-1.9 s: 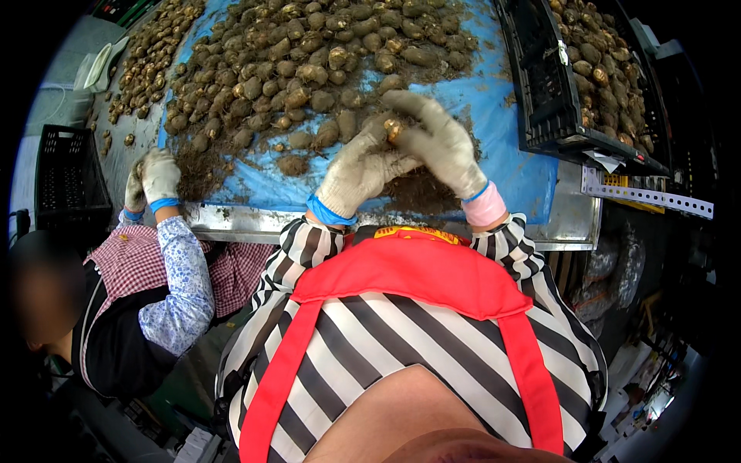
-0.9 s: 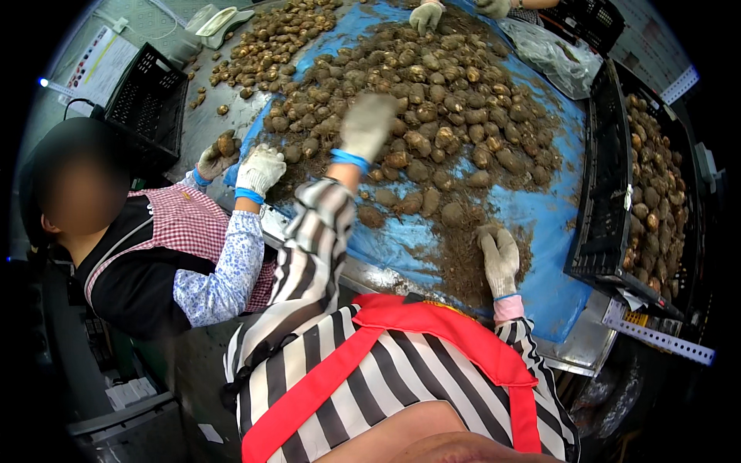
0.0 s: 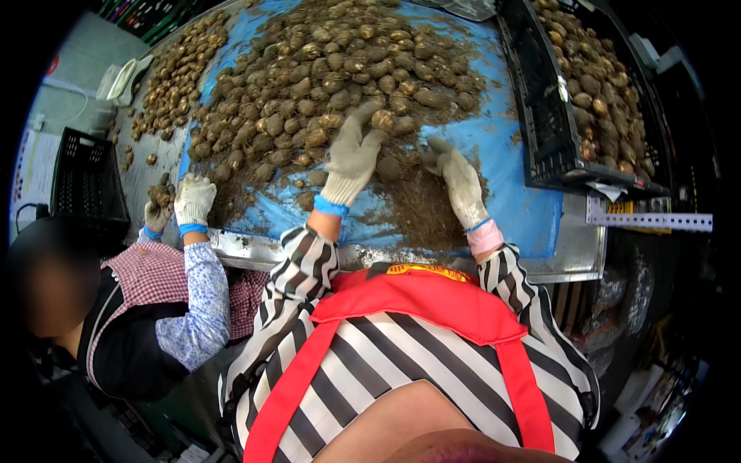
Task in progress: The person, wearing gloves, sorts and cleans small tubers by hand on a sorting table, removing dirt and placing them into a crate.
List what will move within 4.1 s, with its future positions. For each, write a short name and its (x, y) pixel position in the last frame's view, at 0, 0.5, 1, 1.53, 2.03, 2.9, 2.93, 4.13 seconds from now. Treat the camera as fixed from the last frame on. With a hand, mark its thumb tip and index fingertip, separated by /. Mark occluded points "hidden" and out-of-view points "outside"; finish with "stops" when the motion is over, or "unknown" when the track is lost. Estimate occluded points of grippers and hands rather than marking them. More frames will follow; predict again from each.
round brown taro tuber with pale patch: (383, 120) (416, 192) (420, 178) (397, 186) (375, 193) (361, 190) (362, 188) (359, 203)
left hand: (379, 132)/(367, 108) (396, 170)/(407, 144) (415, 190)/(416, 151) (405, 201)/(396, 155) (381, 219)/(377, 160) (352, 202)/(340, 178) (359, 202)/(341, 178) (369, 221)/(337, 176)
right hand: (443, 160)/(433, 143) (425, 178)/(405, 164) (440, 189)/(428, 157) (414, 192)/(396, 182) (389, 172)/(370, 156) (377, 187)/(355, 169) (378, 188)/(357, 169) (378, 169)/(366, 163)

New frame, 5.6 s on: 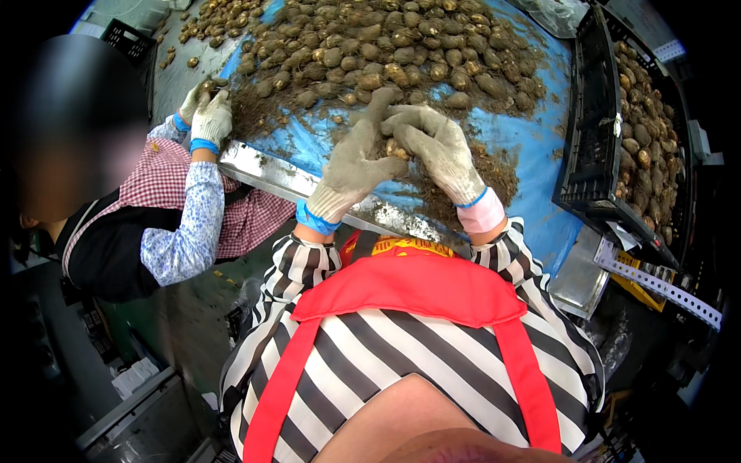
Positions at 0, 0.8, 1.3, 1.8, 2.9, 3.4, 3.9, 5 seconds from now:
round brown taro tuber with pale patch: (397, 149) (396, 130) (401, 135) (405, 137) (409, 156) hidden hidden hidden
left hand: (405, 161)/(387, 98) (379, 131)/(404, 107) (376, 127)/(414, 123) (380, 127)/(414, 128) (405, 157)/(418, 143) (238, 7)/(253, 2) (375, 90)/(373, 67) (440, 161)/(441, 129)
right hand: (401, 132)/(390, 120) (433, 103)/(417, 96) (425, 109)/(414, 107) (420, 118)/(410, 110) (428, 161)/(428, 162) (443, 157)/(437, 156) (445, 152)/(439, 153) (472, 136)/(467, 111)

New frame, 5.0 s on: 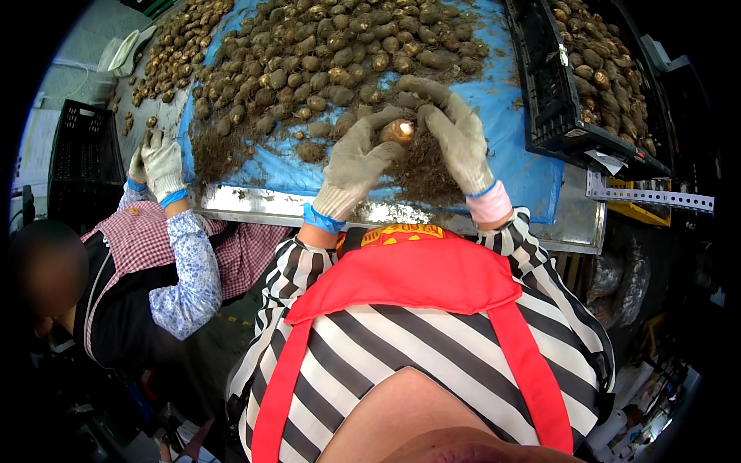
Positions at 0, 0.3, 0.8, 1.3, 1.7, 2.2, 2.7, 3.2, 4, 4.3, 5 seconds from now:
oval taro tuber with white tip: (397, 132) (386, 126) (386, 118) (386, 110) (402, 135) (390, 118) (385, 124) (381, 129) (382, 130) (382, 137) (373, 140)
left hand: (402, 146)/(395, 115) (392, 130)/(385, 113) (403, 133)/(402, 116) (386, 119)/(378, 101) (401, 145)/(393, 111) (390, 128)/(373, 100) (392, 131)/(382, 107) (386, 134)/(386, 110) (381, 134)/(375, 98) (381, 133)/(384, 104) (356, 136)/(380, 111)
right hand: (425, 112)/(414, 91) (402, 157)/(400, 110) (404, 114)/(391, 81) (462, 106)/(432, 69) (419, 96)/(402, 79) (410, 123)/(402, 105) (405, 113)/(402, 102) (398, 125)/(384, 109) (415, 117)/(405, 99) (405, 121)/(397, 108) (417, 114)/(407, 97)

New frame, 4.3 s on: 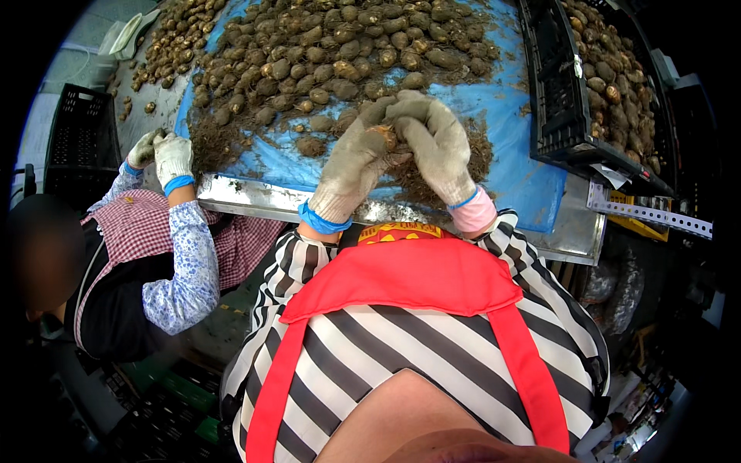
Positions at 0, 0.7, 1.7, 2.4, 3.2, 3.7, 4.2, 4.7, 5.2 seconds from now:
oval taro tuber with white tip: (383, 137) (374, 140) (381, 155) hidden hidden hidden hidden hidden hidden
elongated brown taro tuber: hidden hidden hidden hidden (346, 89) (342, 96) (380, 120) (418, 146) (412, 154)
left hand: (383, 134)/(387, 102) (357, 136)/(382, 109) (364, 143)/(390, 140) (233, 56)/(256, 51) (343, 106)/(351, 95) (341, 122)/(351, 106) (391, 153)/(389, 141) (413, 162)/(402, 139) (410, 148)/(399, 136)
right hand: (408, 122)/(400, 108) (420, 115)/(411, 97) (411, 123)/(402, 121) (411, 112)/(408, 97) (352, 86)/(347, 74) (365, 112)/(350, 93) (390, 150)/(375, 131) (466, 88)/(420, 83) (431, 157)/(406, 131)

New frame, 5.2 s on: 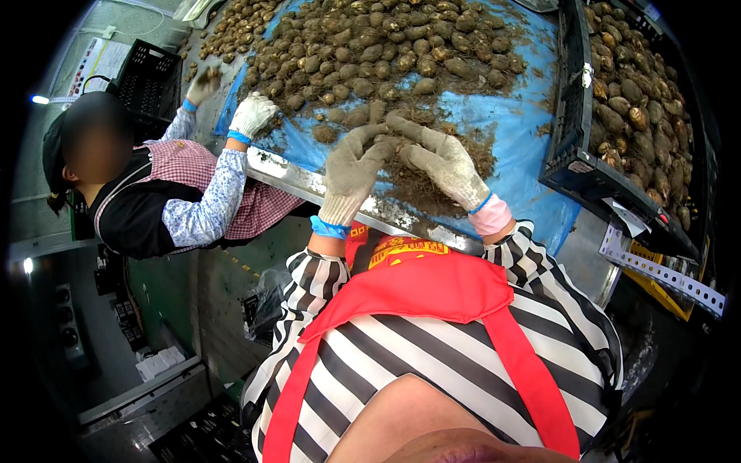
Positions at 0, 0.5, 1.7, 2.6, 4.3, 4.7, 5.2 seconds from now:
elongated brown taro tuber: (391, 148) (408, 149) (420, 151) (404, 131) (409, 143) (396, 142) (298, 67)
left hand: (388, 141)/(387, 131) (391, 154)/(392, 128) (408, 142)/(408, 120) (409, 144)/(400, 113) (400, 147)/(411, 129) (384, 134)/(409, 132) (287, 77)/(305, 64)
right hand: (405, 152)/(391, 127) (432, 156)/(414, 127) (423, 125)/(417, 125) (414, 136)/(416, 131) (428, 123)/(422, 124) (407, 136)/(399, 116) (450, 133)/(441, 139)

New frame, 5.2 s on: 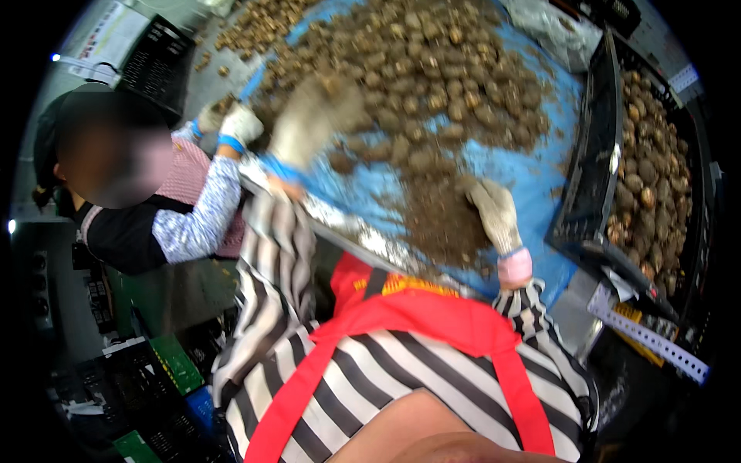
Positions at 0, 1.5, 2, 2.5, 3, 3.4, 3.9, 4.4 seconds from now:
left hand: (319, 97)/(339, 85) (410, 172)/(416, 151) (415, 170)/(416, 149) (407, 170)/(423, 145) (429, 185)/(423, 158) (429, 188)/(422, 161) (426, 193)/(421, 165) (423, 191)/(421, 165)
right hand: (474, 187)/(463, 191) (437, 155)/(431, 151) (435, 171)/(432, 155) (455, 170)/(451, 158) (443, 167)/(438, 162) (439, 186)/(434, 157) (436, 175)/(438, 167) (445, 191)/(441, 163)

